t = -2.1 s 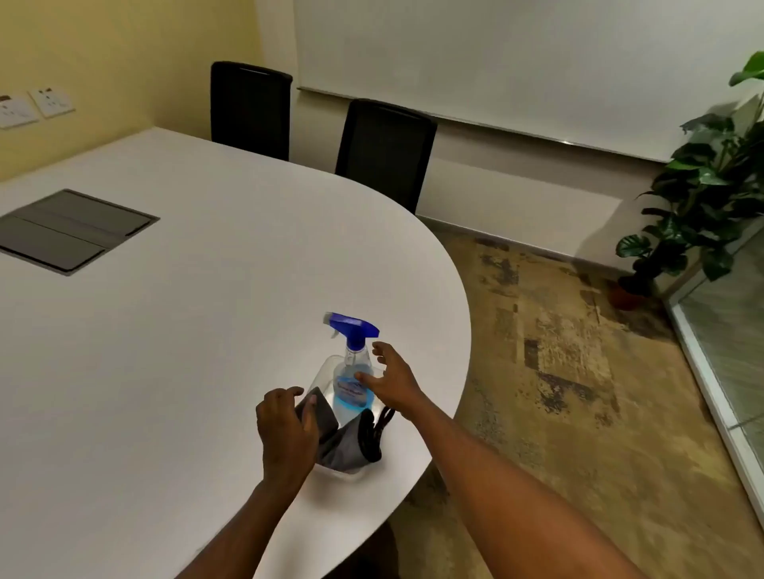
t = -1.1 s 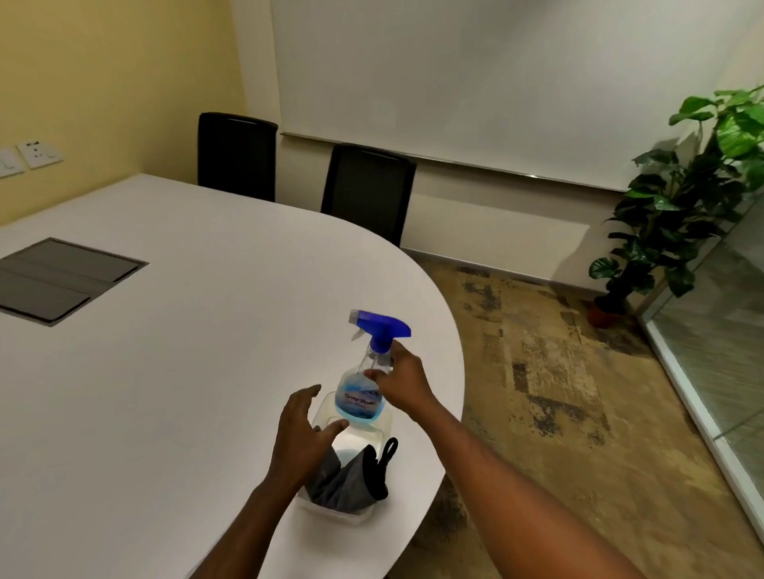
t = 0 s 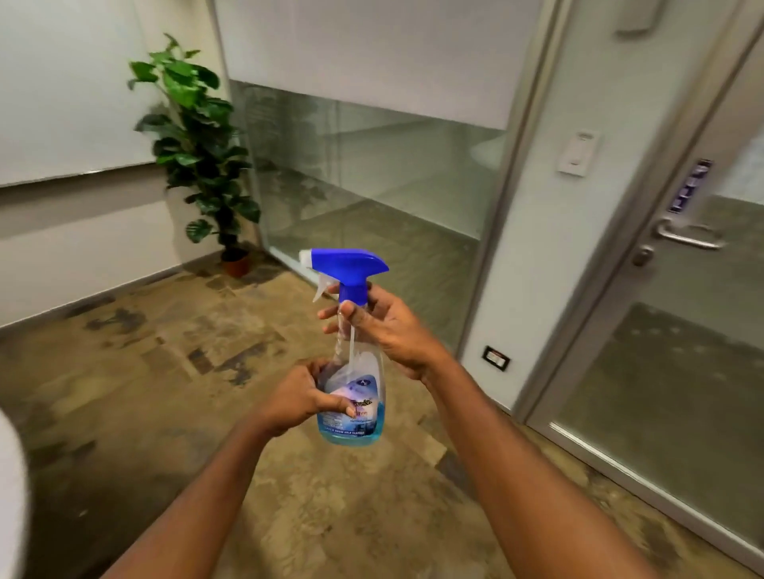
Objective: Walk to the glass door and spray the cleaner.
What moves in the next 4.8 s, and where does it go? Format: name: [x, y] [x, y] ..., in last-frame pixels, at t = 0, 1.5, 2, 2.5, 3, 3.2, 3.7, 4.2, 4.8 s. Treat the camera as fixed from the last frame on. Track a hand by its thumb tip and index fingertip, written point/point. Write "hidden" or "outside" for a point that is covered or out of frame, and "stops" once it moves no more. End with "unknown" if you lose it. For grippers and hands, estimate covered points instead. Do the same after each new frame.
spray bottle with blue trigger head: [352, 352] outside outside outside outside outside outside outside [748, 236]
left hand: [363, 418]/[368, 386] outside outside outside outside outside outside outside [645, 214]/[629, 212]
right hand: [350, 305]/[340, 293] outside outside outside outside outside outside outside [745, 182]/[746, 191]

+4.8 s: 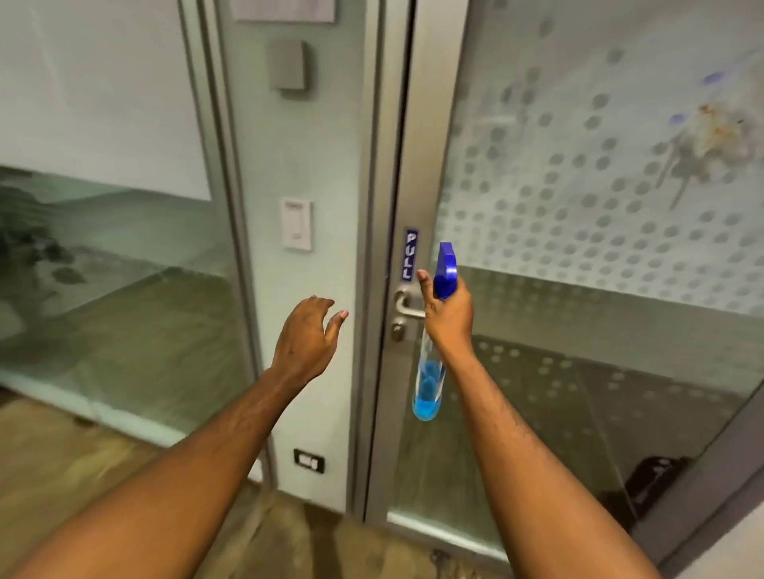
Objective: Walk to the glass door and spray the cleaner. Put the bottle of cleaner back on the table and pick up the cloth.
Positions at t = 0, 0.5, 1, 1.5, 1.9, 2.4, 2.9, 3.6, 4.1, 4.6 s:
spray bottle with blue trigger head: [434, 340] [231, 448] [46, 542] outside hidden hidden hidden hidden hidden hidden
left hand: [333, 319]/[324, 314] [98, 476]/[91, 473] outside outside unknown
right hand: [413, 274]/[422, 282] [187, 389]/[204, 398] outside outside unknown

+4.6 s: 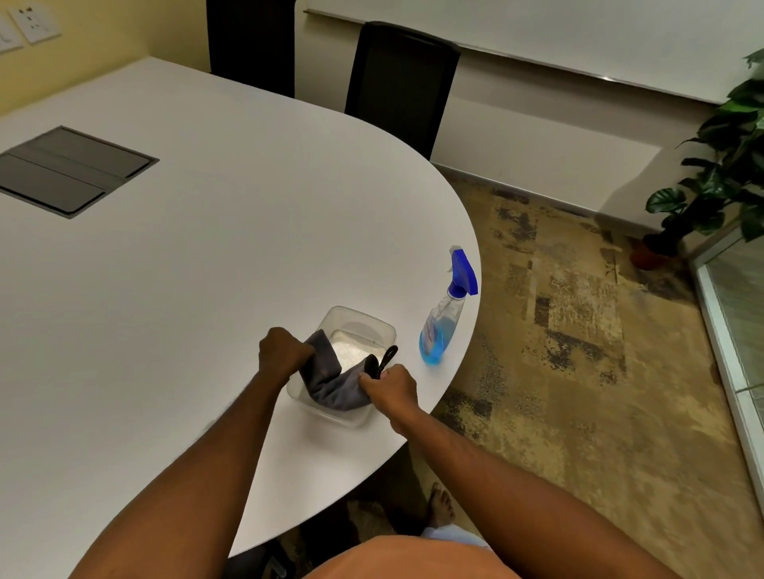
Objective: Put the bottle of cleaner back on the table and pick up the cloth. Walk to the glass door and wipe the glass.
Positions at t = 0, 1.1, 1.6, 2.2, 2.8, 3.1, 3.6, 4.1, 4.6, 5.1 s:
gray cloth with black trim: [337, 380] [606, 492] outside outside outside hidden hidden hidden hidden hidden
left hand: [308, 355]/[297, 354] [562, 458]/[586, 446] outside outside unknown
right hand: [361, 372]/[381, 371] [694, 578]/[710, 546] outside outside unknown

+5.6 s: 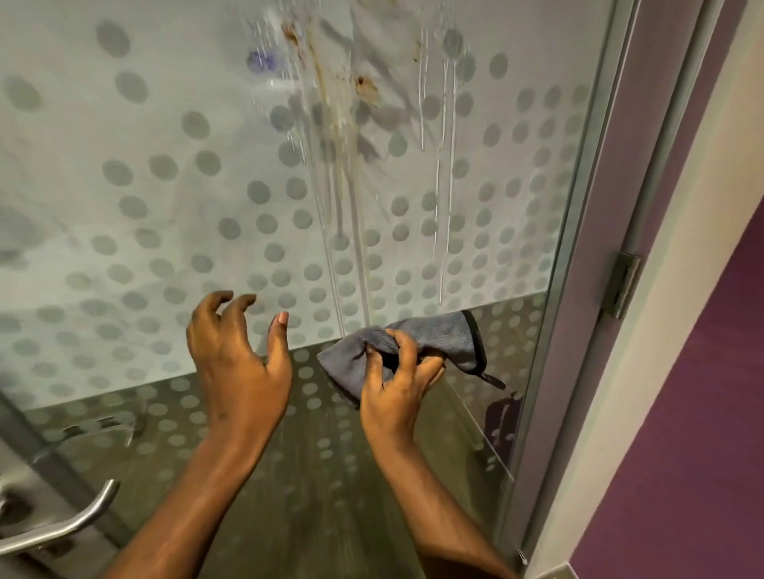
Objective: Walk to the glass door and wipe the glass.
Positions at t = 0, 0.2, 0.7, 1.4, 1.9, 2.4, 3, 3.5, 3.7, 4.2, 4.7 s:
gray cloth with black trim: [403, 353] [393, 342] [427, 294] [447, 250] [433, 211] [412, 141] [385, 88] [230, 10] [291, 114] [348, 179] outside
left hand: [277, 313]/[248, 298] [253, 275]/[216, 253] [246, 225]/[187, 159] [252, 228]/[193, 161] [203, 156]/[143, 90] [211, 104]/[132, 9] [156, 61]/outside [80, 52]/outside [79, 61]/outside [94, 64]/outside [112, 67]/outside
right hand: [369, 351]/[389, 329] [359, 333]/[379, 315] [413, 264]/[431, 261] [388, 257]/[438, 232] [354, 242]/[439, 190] [363, 181]/[416, 100] [334, 147]/[350, 56] [175, 117]/[171, 33] [238, 191]/[245, 127] [279, 230]/[274, 159] outside

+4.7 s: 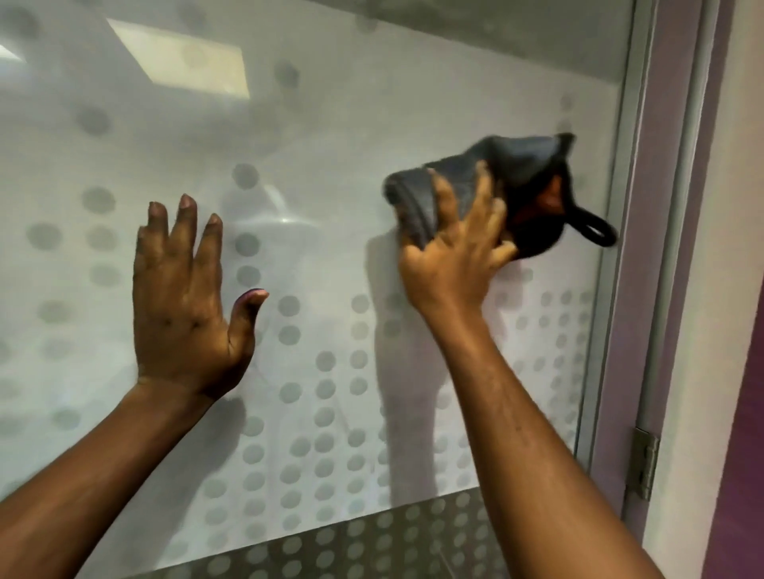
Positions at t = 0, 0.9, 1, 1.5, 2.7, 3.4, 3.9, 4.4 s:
gray cloth with black trim: [489, 193] [506, 218] [489, 177] [341, 289] [362, 402] [431, 510] outside outside
left hand: [258, 275]/[205, 212] [251, 276]/[196, 213] [256, 278]/[197, 212] [226, 281]/[171, 218] [234, 307]/[195, 257] [276, 484]/[238, 427] outside unknown
right hand: [404, 225]/[431, 173] [441, 194]/[480, 154] [419, 157]/[456, 111] [315, 320]/[298, 259] [348, 433]/[317, 384] [401, 532]/[407, 470] outside outside

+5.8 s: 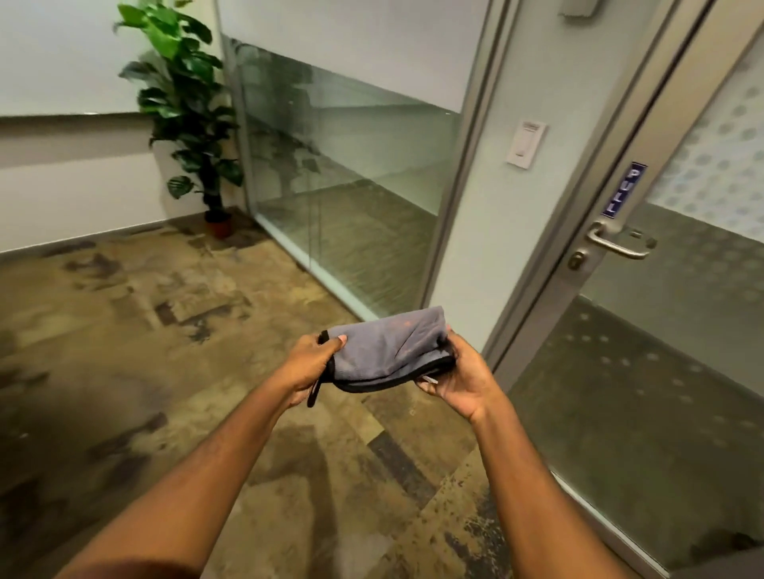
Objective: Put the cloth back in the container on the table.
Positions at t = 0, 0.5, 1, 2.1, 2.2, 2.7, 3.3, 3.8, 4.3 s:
gray cloth with black trim: [387, 350] [172, 364] [42, 361] outside outside outside outside outside outside
left hand: [344, 337]/[353, 340] [108, 373]/[126, 360] outside outside outside outside outside outside outside
right hand: [440, 326]/[423, 334] [213, 352]/[204, 349] [94, 351]/[81, 348] outside outside outside outside outside outside

